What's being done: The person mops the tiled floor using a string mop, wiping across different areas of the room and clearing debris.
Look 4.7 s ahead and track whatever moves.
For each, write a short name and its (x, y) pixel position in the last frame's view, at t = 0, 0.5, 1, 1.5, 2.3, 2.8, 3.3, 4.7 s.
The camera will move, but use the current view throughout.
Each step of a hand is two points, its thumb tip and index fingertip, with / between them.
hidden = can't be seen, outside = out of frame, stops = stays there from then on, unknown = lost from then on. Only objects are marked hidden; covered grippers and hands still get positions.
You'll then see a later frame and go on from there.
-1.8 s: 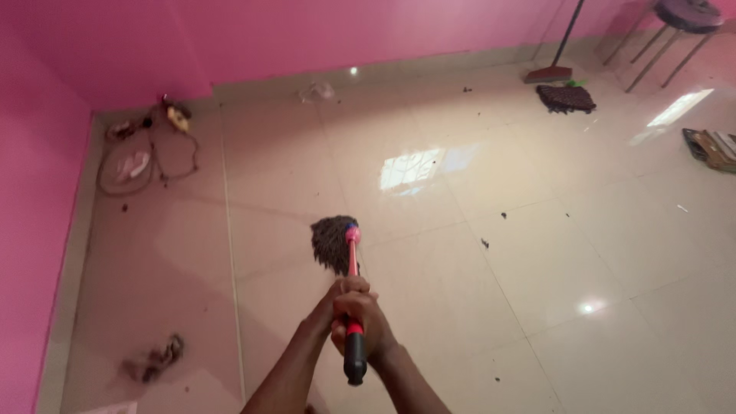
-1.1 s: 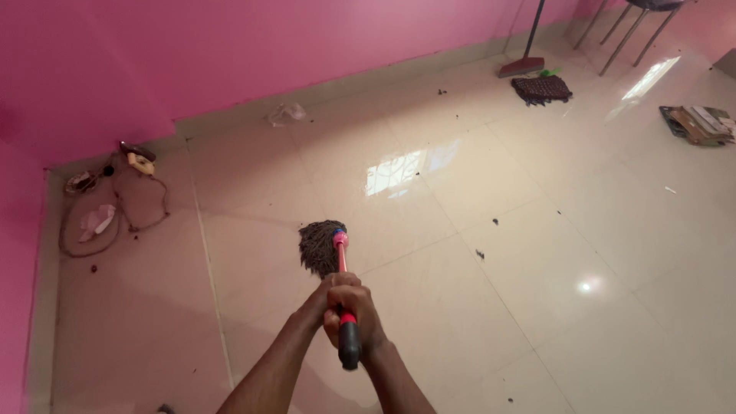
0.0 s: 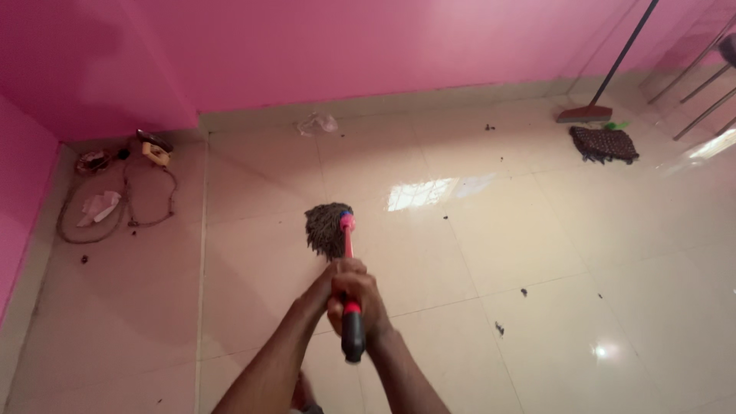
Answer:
string mop with red handle: (348, 240) (326, 179) (323, 164) (341, 136) (356, 105) (362, 103) (381, 81) (422, 98)
left hand: (358, 278)/(349, 285) (337, 207)/(330, 216) (331, 211)/(316, 214) (347, 185)/(330, 185) (360, 154)/(339, 150) (365, 163)/(350, 157) (381, 129)/(369, 130) (411, 141)/(408, 142)
right hand: (329, 303)/(345, 304) (292, 216)/(309, 217) (286, 216)/(297, 215) (309, 182)/(315, 183) (321, 138)/(329, 139) (333, 139)/(341, 140) (357, 99)/(366, 101) (394, 97)/(401, 106)

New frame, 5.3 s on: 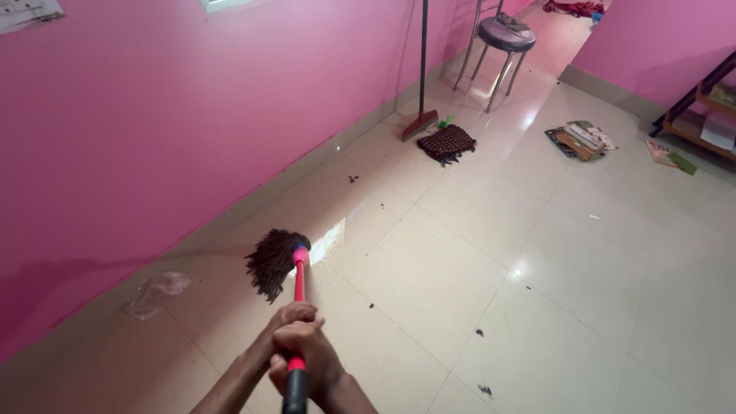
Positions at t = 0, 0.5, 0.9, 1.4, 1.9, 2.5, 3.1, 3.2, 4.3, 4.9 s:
string mop with red handle: (300, 277) (341, 281) (337, 274) (333, 271) (333, 259) (337, 244) (347, 223) (347, 214) (405, 210) (438, 203)
left hand: (321, 326)/(304, 330) (375, 318)/(375, 323) (354, 335)/(348, 331) (343, 304)/(340, 305) (344, 285)/(342, 288) (346, 268)/(343, 274) (354, 261)/(349, 264) (356, 250)/(351, 253) (413, 252)/(405, 254) (438, 239)/(437, 246)
right hand: (275, 361)/(291, 360) (362, 350)/(371, 352) (323, 359)/(330, 359) (302, 318)/(323, 322) (296, 300)/(316, 305) (308, 279)/(324, 283) (324, 250)/(339, 258) (320, 244)/(338, 249) (409, 240)/(427, 245) (441, 230)/(457, 241)

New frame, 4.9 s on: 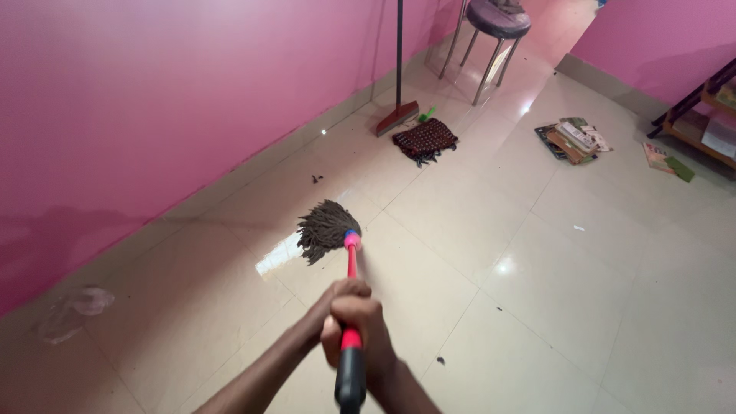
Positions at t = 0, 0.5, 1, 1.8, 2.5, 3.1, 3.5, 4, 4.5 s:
string mop with red handle: (352, 260) (373, 237) (383, 234) (401, 224) (422, 197) (449, 182) (463, 179) (439, 153) (395, 113)
left hand: (360, 294)/(360, 301) (379, 269)/(369, 272) (381, 273)/(367, 273) (395, 256)/(394, 263) (415, 228)/(414, 234) (435, 210)/(442, 212) (474, 201)/(481, 210) (464, 182)/(456, 175) (413, 144)/(411, 143)
right hand: (325, 320)/(349, 331) (349, 287)/(366, 292) (354, 289)/(370, 295) (387, 264)/(401, 276) (410, 239)/(423, 246) (467, 203)/(478, 214) (516, 192)/(517, 203) (495, 150)/(498, 163) (433, 109)/(435, 120)

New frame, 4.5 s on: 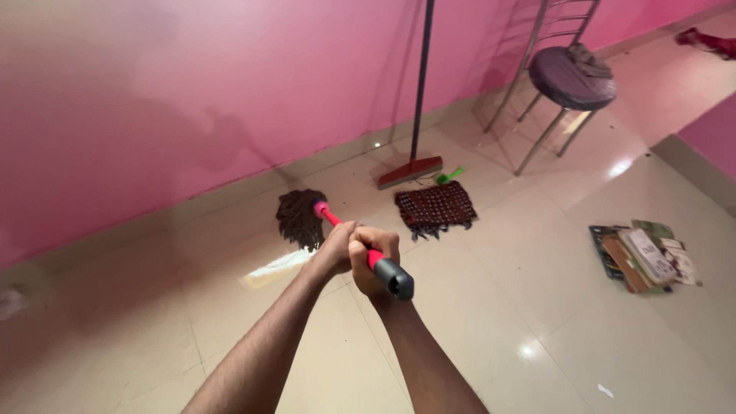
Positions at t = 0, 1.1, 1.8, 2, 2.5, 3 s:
string mop with red handle: (331, 219) (357, 192) (397, 207) (393, 193) (430, 207) (459, 223)
left hand: (366, 251)/(366, 247) (373, 228)/(365, 231) (420, 253)/(417, 249) (398, 220)/(400, 217) (420, 243)/(423, 240) (437, 250)/(439, 247)
right hand: (353, 241)/(359, 254) (380, 235)/(392, 236) (448, 250)/(450, 250) (426, 229)/(438, 232) (488, 236)/(499, 238) (530, 260)/(537, 262)

